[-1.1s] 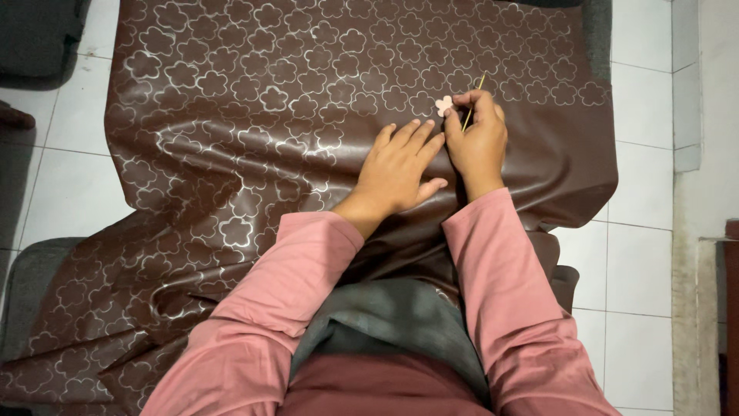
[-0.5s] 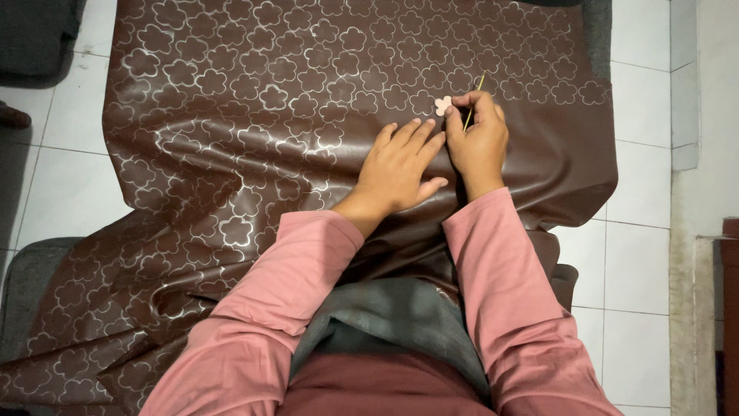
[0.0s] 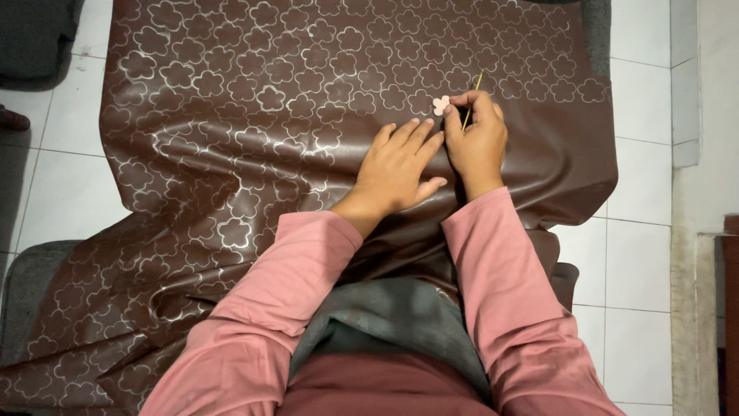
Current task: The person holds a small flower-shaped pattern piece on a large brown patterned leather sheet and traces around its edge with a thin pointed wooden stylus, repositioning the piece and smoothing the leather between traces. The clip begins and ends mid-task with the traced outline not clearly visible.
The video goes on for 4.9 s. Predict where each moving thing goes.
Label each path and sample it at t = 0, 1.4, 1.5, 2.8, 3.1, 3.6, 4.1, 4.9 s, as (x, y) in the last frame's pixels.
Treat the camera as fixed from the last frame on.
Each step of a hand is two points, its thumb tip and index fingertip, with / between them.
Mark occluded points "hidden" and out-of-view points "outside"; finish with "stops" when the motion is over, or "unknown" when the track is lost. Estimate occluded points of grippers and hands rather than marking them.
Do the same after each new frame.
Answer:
left hand: (441, 182)/(438, 132) (439, 184)/(437, 135) (439, 185)/(437, 135) (437, 188)/(436, 138) (436, 188)/(435, 138) (436, 188)/(435, 138) (437, 188)/(435, 137) (346, 117)/(315, 74)

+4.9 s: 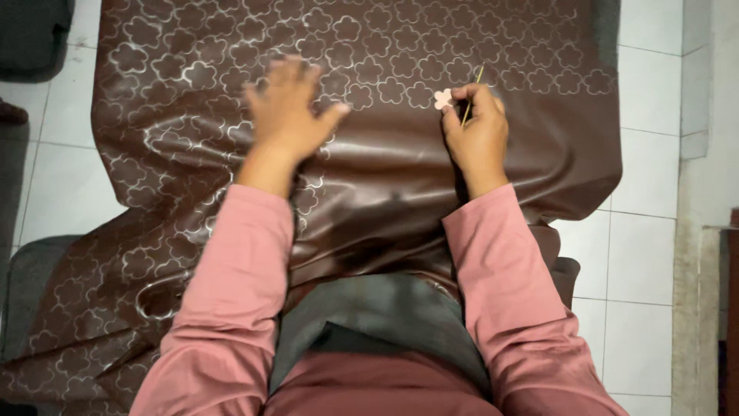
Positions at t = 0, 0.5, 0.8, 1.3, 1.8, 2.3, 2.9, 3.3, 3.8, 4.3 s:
thin pointed stylus: (471, 99) (476, 101) (558, 128) (547, 143) (605, 176) (612, 161) (532, 132) (474, 111) (462, 114) (500, 110)
large brown flower-patterned leather sheet: (326, 148) (325, 141) (325, 141) (321, 137) (317, 136) (314, 135) (322, 143) stops
left hand: (346, 108)/(314, 64) (241, 72)/(182, 32) (224, 59)/(175, 26) (334, 59)/(296, 12) (257, 46)/(207, 7) (204, 56)/(161, 13) (283, 82)/(241, 46) (424, 138)/(418, 95) (428, 143)/(420, 112) (460, 167)/(443, 125)
right hand: (447, 107)/(459, 96) (451, 109)/(466, 98) (521, 122)/(543, 112) (517, 144)/(538, 134) (571, 170)/(594, 161) (581, 158)/(605, 149) (480, 135)/(503, 112) (445, 125)/(460, 107) (435, 127)/(451, 110) (488, 106)/(488, 96)

